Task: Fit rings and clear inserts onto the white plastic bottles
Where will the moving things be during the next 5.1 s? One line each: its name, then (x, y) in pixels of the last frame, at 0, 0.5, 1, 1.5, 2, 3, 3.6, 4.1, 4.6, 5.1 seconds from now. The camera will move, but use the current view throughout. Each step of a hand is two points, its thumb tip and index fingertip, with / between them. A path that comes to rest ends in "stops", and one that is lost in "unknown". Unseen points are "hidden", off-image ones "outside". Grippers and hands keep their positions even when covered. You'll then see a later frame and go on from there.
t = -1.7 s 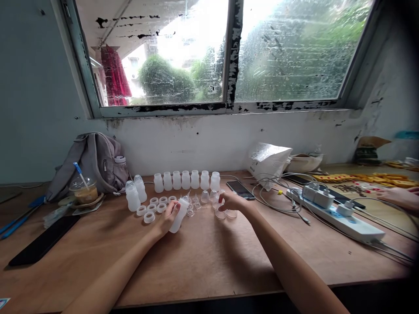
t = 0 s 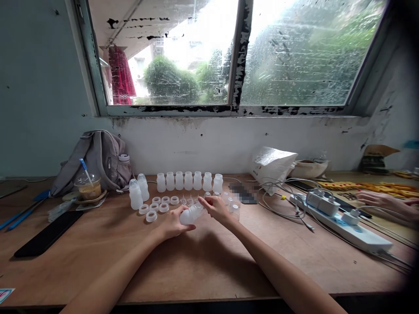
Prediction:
white plastic baby bottle: (189, 215) (189, 218) (190, 216) (187, 216) (187, 217) (154, 183) stops
clear plastic dome cap: (198, 209) (197, 214) (199, 210) (187, 200) (187, 201) hidden hidden hidden hidden (152, 173)
left hand: (194, 228)/(191, 213) (195, 230)/(192, 215) (197, 226)/(193, 211) (195, 228)/(187, 206) (188, 200)/(185, 188) (157, 171)/(154, 169) (154, 171)/(151, 170) (154, 171)/(153, 170) (155, 169)/(152, 166) (161, 211)/(155, 212)
right hand: (199, 198)/(208, 209) (200, 202)/(203, 212) (199, 202)/(199, 209) (198, 202)/(193, 209) (197, 204)/(195, 211) (198, 202)/(193, 208) (197, 202)/(193, 209) (197, 202)/(193, 209) (197, 203)/(195, 208) (195, 212)/(193, 209)

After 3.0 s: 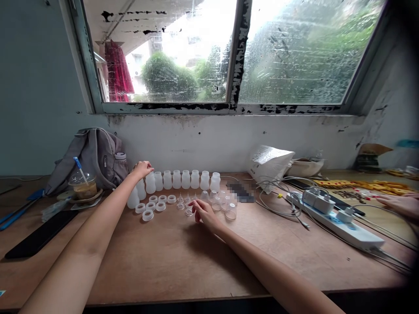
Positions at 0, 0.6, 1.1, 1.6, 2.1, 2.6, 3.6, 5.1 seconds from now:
white plastic screw ring: (148, 215) (148, 215) (148, 215) (148, 215) (150, 212) (166, 205) (183, 219) (189, 213)
left hand: (154, 169)/(151, 168) (151, 170)/(148, 169) (151, 170)/(150, 169) (152, 168)/(149, 164) (158, 210)/(152, 211) (170, 208)/(167, 208) (187, 227)/(187, 215) (186, 222)/(187, 215)
right hand: (195, 201)/(190, 207) (194, 201)/(189, 208) (194, 201)/(190, 208) (194, 202)/(191, 207) (192, 211)/(190, 207) (185, 219)/(185, 215) (192, 214)/(189, 213) (191, 214)/(188, 209)

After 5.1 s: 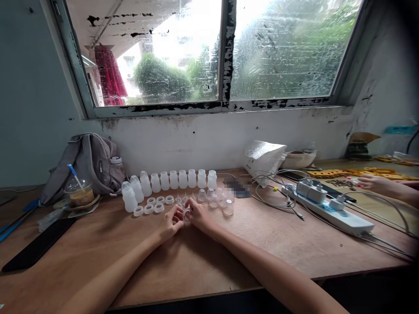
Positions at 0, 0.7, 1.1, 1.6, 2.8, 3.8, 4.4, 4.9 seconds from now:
white plastic baby bottle: (155, 182) (156, 181) (155, 182) (171, 212) (178, 210) stops
white plastic screw ring: (186, 213) (191, 209) (192, 207) (189, 197) (186, 204) (189, 209) (186, 208) (185, 206)
clear silicone nipple: (186, 211) (190, 208) (191, 206) (189, 197) (192, 202) hidden (192, 206) (191, 203)
clear plastic dome cap: (211, 195) (211, 195) (211, 195) (211, 195) hidden hidden (211, 194) (202, 193)
left hand: (184, 221)/(184, 215) (158, 182)/(158, 177) (161, 180)/(159, 179) (174, 204)/(175, 199) (181, 216)/(178, 202) (182, 221)/(182, 204) (182, 221)/(181, 204) (180, 215)/(180, 204)
right hand: (189, 213)/(186, 209) (194, 210)/(186, 205) (193, 207)/(188, 205) (195, 195)/(188, 192) (193, 200)/(194, 203) (188, 216)/(185, 205) (211, 193)/(208, 192) (206, 190)/(206, 188)

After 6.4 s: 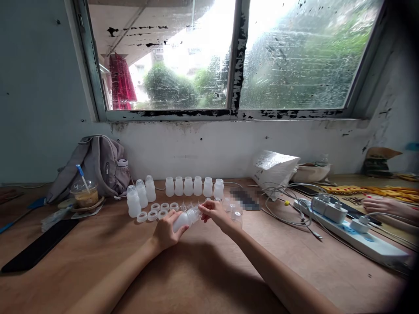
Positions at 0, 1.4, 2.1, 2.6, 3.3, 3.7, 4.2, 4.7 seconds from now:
white plastic baby bottle: (183, 221) (177, 195) (160, 189) stops
white plastic screw ring: (191, 215) (173, 184) hidden hidden (159, 180) stops
white plastic screw ring: (163, 214) (163, 214) (163, 214) (163, 214) (164, 215) (167, 217) (184, 230) (184, 232)
clear silicone nipple: hidden (192, 215) (192, 215) (192, 215) (192, 215) (192, 218) (185, 226) (184, 228)
clear plastic dome cap: (196, 212) (171, 179) hidden hidden (159, 177) stops
left hand: (187, 227)/(186, 216) (176, 184)/(174, 177) (162, 179)/(160, 175) (161, 179)/(161, 175) (168, 207)/(165, 207) (172, 219)/(171, 218) (185, 234)/(186, 220) (187, 237)/(186, 226)
right hand: (198, 207)/(200, 212) (202, 206)/(198, 211) (199, 212)/(196, 217) (197, 213)/(195, 215) (202, 213)/(201, 210) (195, 218)/(193, 216) (195, 224)/(187, 220) (195, 224)/(188, 221)

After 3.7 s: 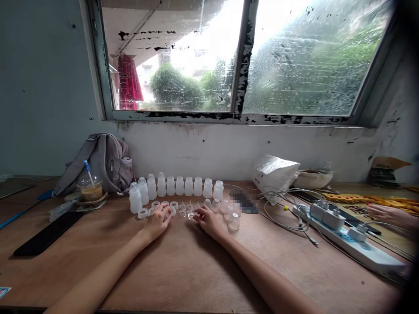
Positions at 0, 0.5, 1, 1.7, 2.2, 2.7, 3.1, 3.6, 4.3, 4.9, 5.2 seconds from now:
white plastic baby bottle: (171, 186) (171, 186) (171, 186) (171, 186) (171, 186) (171, 186) (173, 184) (185, 209) (189, 222) (184, 223) (183, 223)
white plastic screw ring: (167, 213) (183, 225) (183, 228) (196, 219) (198, 217) (197, 217) (200, 213) (200, 202) (201, 203) (199, 208) (198, 210)
clear silicone nipple: (191, 215) (184, 223) (183, 225) (195, 217) (197, 215) (198, 212) (199, 209) (200, 205) (203, 204) (203, 211) (202, 212)
left hand: (172, 215)/(171, 215) (184, 230)/(185, 217) (185, 233)/(184, 223) (192, 209)/(195, 210) (193, 223)/(199, 214) (172, 188)/(172, 182) (175, 183)/(175, 182) (183, 200)/(185, 200) (190, 223)/(189, 202) (191, 221)/(192, 214) (189, 220)/(191, 216)
right hand: (194, 216)/(192, 214) (194, 221)/(186, 217) (194, 221)/(187, 218) (200, 215)/(202, 214) (202, 214)/(203, 212) (201, 223)/(190, 217) (201, 220)/(194, 217) (204, 206)/(199, 204) (206, 207)/(204, 204) (207, 210)/(204, 211) (206, 213)/(206, 213)

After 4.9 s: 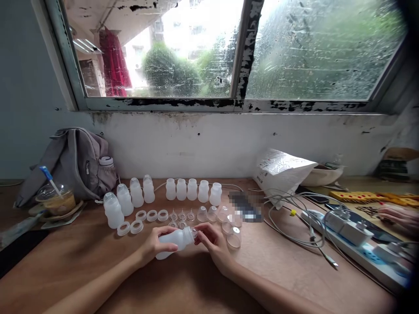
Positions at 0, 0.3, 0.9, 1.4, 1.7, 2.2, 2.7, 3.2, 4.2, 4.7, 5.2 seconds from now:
white plastic baby bottle: (172, 243) (170, 245) (173, 247) (174, 250) (175, 249) (176, 256) (175, 247) (167, 236) (168, 243) (173, 239) (171, 240)
white plastic screw ring: (188, 235) (187, 237) (189, 243) (190, 248) (189, 248) (192, 255) (190, 245) (180, 225) (182, 234) (173, 227) (170, 227)
clear silicone nipple: (194, 234) (194, 235) (195, 241) (197, 246) (196, 248) (197, 245) (197, 242) (185, 221) (189, 229) (173, 220) hidden
clear plastic dome cap: (213, 214) (213, 214) (213, 214) (213, 214) (213, 214) (213, 214) (211, 213) (201, 207) (190, 231) (174, 221) (171, 219)
left hand: (179, 247)/(182, 233) (176, 246)/(180, 236) (178, 255)/(181, 237) (178, 260)/(181, 241) (179, 259)/(181, 241) (177, 273)/(185, 244) (178, 258)/(182, 238) (170, 237)/(173, 225) (174, 244)/(176, 230) (178, 254)/(174, 229) (174, 225)/(176, 213)
right hand: (200, 232)/(196, 230) (199, 236)/(198, 233) (198, 236)/(198, 244) (197, 244)/(196, 250) (192, 256)/(189, 239) (188, 261)/(195, 256) (200, 212)/(199, 206) (206, 208)/(203, 202) (192, 229)/(196, 229) (192, 227)/(188, 213) (196, 224)/(192, 221)

